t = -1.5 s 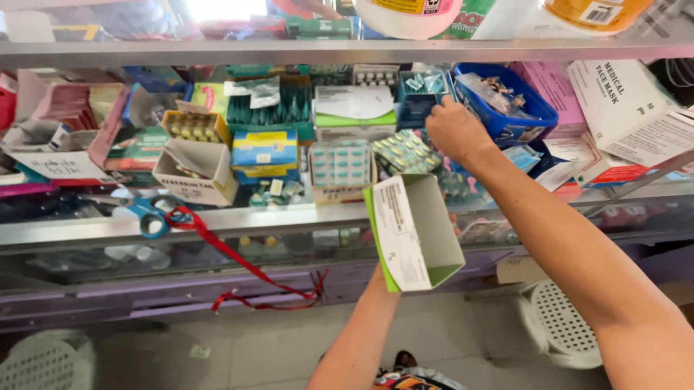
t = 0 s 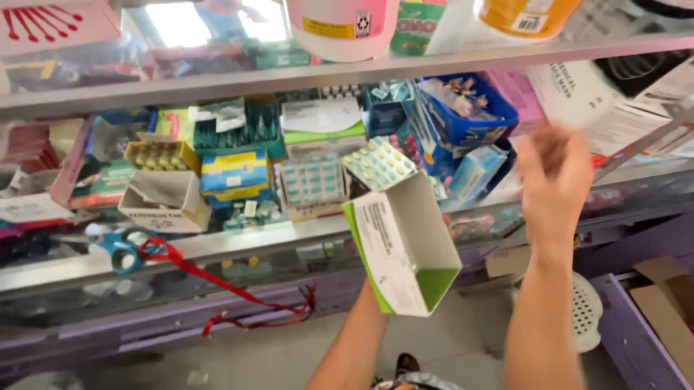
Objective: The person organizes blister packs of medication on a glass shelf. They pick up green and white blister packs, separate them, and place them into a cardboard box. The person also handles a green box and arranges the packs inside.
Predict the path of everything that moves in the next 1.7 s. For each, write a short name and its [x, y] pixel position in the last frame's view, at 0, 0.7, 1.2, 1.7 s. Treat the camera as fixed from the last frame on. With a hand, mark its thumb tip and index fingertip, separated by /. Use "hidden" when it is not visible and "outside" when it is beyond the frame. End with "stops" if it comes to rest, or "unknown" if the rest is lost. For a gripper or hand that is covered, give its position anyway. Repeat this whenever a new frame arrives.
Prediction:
open green and white cardboard box: [403, 245] [458, 216] [392, 230] [292, 266]
left hand: [383, 213]/[395, 198] [372, 206]/[408, 187] [360, 248]/[349, 215] [260, 303]/[261, 270]
right hand: [520, 141]/[532, 143] [494, 225]/[492, 197] [435, 254]/[431, 204] [353, 277]/[345, 233]

